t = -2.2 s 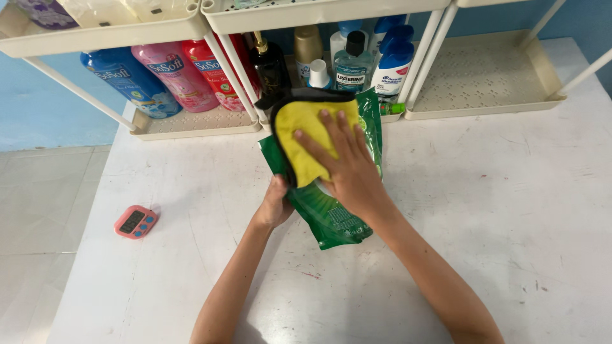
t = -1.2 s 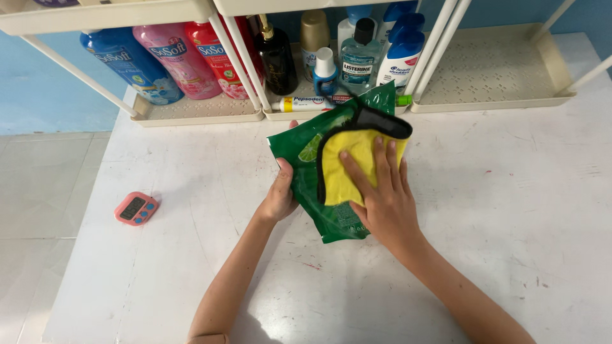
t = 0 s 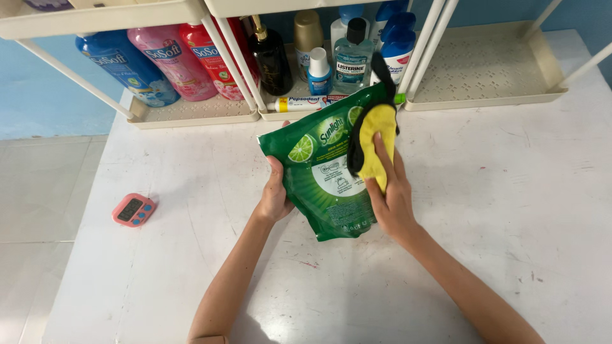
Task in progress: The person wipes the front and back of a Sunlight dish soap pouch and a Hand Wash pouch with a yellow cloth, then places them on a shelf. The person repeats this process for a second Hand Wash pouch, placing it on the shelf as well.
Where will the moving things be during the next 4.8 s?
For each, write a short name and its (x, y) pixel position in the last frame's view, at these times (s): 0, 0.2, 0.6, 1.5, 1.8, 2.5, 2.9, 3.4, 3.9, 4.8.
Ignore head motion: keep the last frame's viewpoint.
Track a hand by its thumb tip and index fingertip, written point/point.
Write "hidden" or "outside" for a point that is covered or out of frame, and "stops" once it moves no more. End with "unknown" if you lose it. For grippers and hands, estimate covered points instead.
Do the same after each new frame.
green Sunlight dish soap pouch: (331, 167) (322, 165) (327, 173) (331, 164) (323, 154) (362, 134) (371, 143) (355, 149) (403, 115) outside
yellow cloth with black trim: (375, 141) (370, 149) (375, 120) (436, 180) (450, 186) stops
left hand: (267, 155)/(289, 130) (264, 151)/(293, 136) (266, 163)/(288, 132) (271, 154)/(292, 127) (303, 166)/(298, 134) (310, 114)/(290, 85) (299, 120)/(294, 129) (314, 185)/(314, 146) (363, 139)/(358, 131) outside
right hand: (369, 175)/(380, 138) (368, 178)/(376, 149) (361, 156)/(378, 123) (423, 210)/(424, 173) (372, 217)/(388, 162) (417, 102)/(410, 105) (435, 93)/(425, 103) (400, 176)/(396, 155) (436, 120)/(431, 112) outside

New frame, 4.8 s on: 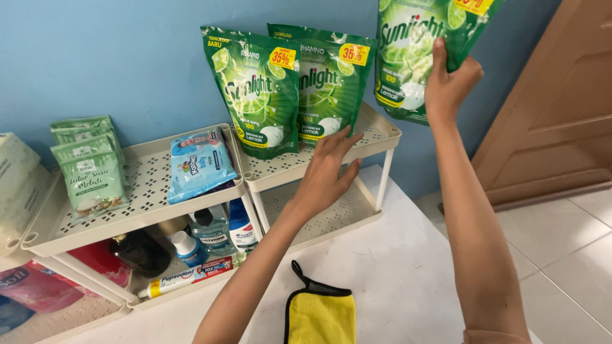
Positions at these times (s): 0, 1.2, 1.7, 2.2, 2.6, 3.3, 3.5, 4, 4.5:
green Sunlight dish soap pouch: (421, 48) (390, 86) (385, 96) hidden hidden hidden hidden hidden hidden
left hand: (358, 165)/(359, 135) (349, 153)/(339, 119) (330, 192)/(333, 163) outside outside outside outside outside outside/(444, 334)
right hand: (437, 38)/(437, 60) (369, 110)/(376, 98) (406, 150)/(411, 133) outside outside outside outside outside outside

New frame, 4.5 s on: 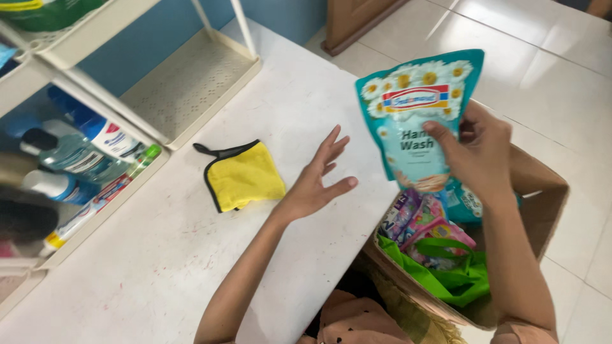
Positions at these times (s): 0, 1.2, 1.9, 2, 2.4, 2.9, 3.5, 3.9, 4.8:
yellow cloth with black trim: (243, 178) (243, 178) (157, 225) (144, 223) (153, 237) (150, 240) (142, 239) (176, 266) (152, 250)
teal Hand Wash pouch: (419, 124) (101, 244) (115, 249) (110, 252) (103, 258) (100, 277) (106, 278) (107, 275) (111, 275)
left hand: (356, 180)/(338, 128) (187, 235)/(159, 219) (127, 248)/(160, 217) (123, 252)/(155, 219) (111, 258)/(148, 222) (95, 264)/(141, 223) (99, 269)/(137, 228) (99, 268)/(142, 225) (108, 261)/(151, 225)
right hand: (428, 123)/(435, 110) (162, 196)/(163, 181) (168, 261)/(132, 240) (155, 256)/(114, 237) (170, 273)/(119, 260) (170, 281)/(124, 266) (169, 276)/(115, 270) (200, 293)/(143, 304) (172, 288)/(114, 279)

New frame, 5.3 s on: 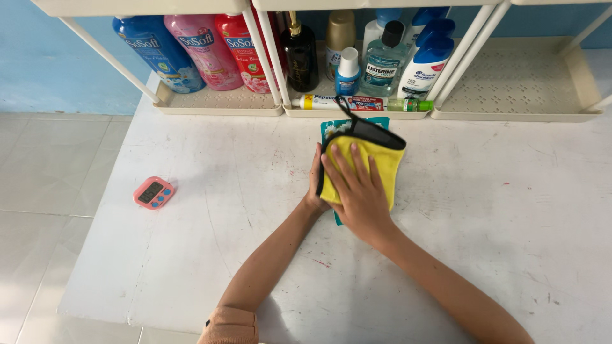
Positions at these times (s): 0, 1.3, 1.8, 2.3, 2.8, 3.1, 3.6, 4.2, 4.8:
yellow cloth with black trim: (361, 167) (368, 157) (367, 167) (369, 177) (372, 181) (368, 144) (414, 207) (464, 198) (464, 198)
teal Hand Wash pouch: (355, 169) (355, 165) (356, 164) (354, 162) (347, 163) (343, 168) (346, 168) (361, 160) (363, 142)
left hand: (314, 146)/(354, 143) (309, 140)/(342, 123) (314, 137)/(344, 116) (316, 134)/(343, 112) (305, 132)/(336, 111) (304, 133)/(332, 111) (308, 136)/(332, 111) (329, 129)/(309, 102) (366, 166)/(358, 138)
right hand: (327, 201)/(322, 159) (337, 186)/(333, 145) (336, 197)/(330, 155) (339, 210)/(334, 167) (340, 210)/(346, 167) (333, 169)/(345, 124) (415, 221)/(384, 200) (379, 137)/(384, 144) (371, 155)/(377, 129)

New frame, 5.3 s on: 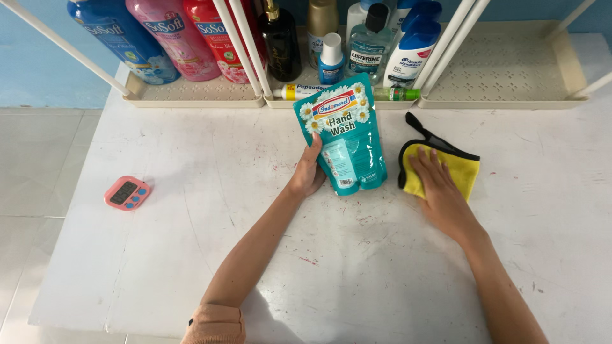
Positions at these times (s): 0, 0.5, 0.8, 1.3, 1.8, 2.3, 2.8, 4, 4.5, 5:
yellow cloth with black trim: (439, 173) (373, 112) (372, 170) (364, 153) (352, 150) (348, 148) (347, 142) (355, 175) stops
teal Hand Wash pouch: (344, 136) (345, 150) (350, 142) (348, 151) (349, 153) (350, 151) stops
left hand: (315, 133)/(337, 130) (314, 138)/(346, 134) (314, 136)/(347, 132) (311, 136)/(345, 132) (314, 139)/(346, 134) (308, 138)/(344, 132) (305, 135)/(343, 130) (299, 130)/(350, 136) stops
right hand: (412, 190)/(414, 151) (348, 136)/(357, 93) (353, 199)/(336, 161) (342, 185)/(325, 145) (325, 181)/(310, 144) (322, 182)/(305, 145) (321, 174)/(305, 136) (343, 199)/(314, 170) (340, 201)/(312, 168) (334, 201)/(310, 166)

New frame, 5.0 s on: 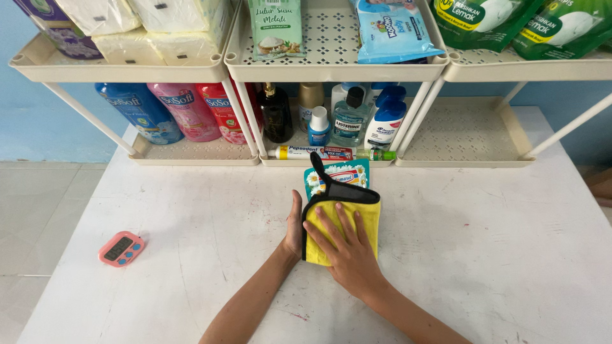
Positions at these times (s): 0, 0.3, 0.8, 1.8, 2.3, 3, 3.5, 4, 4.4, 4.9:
yellow cloth with black trim: (341, 226) (340, 184) (348, 185) (351, 206) (349, 211) (329, 183) (344, 251) (347, 217) (350, 185) (352, 260)
teal Hand Wash pouch: (339, 203) (338, 218) (333, 214) (332, 210) (333, 211) (336, 221) (341, 210) (337, 217) (335, 219) (339, 213)
left hand: (291, 188)/(338, 192) (294, 191)/(334, 187) (295, 190)/(337, 191) (305, 197)/(331, 190) (305, 196)/(333, 191) (298, 198)/(331, 191) (290, 196)/(336, 199) (291, 195)/(337, 195) (297, 195)/(337, 192) (302, 196)/(335, 193)
right hand: (325, 254)/(302, 221) (315, 212)/(310, 173) (326, 213)/(325, 174) (333, 238)/(328, 198) (328, 243)/(321, 205) (304, 211)/(300, 177) (333, 275)/(310, 252) (325, 248)/(319, 212) (330, 210)/(338, 173) (338, 292)/(334, 249)

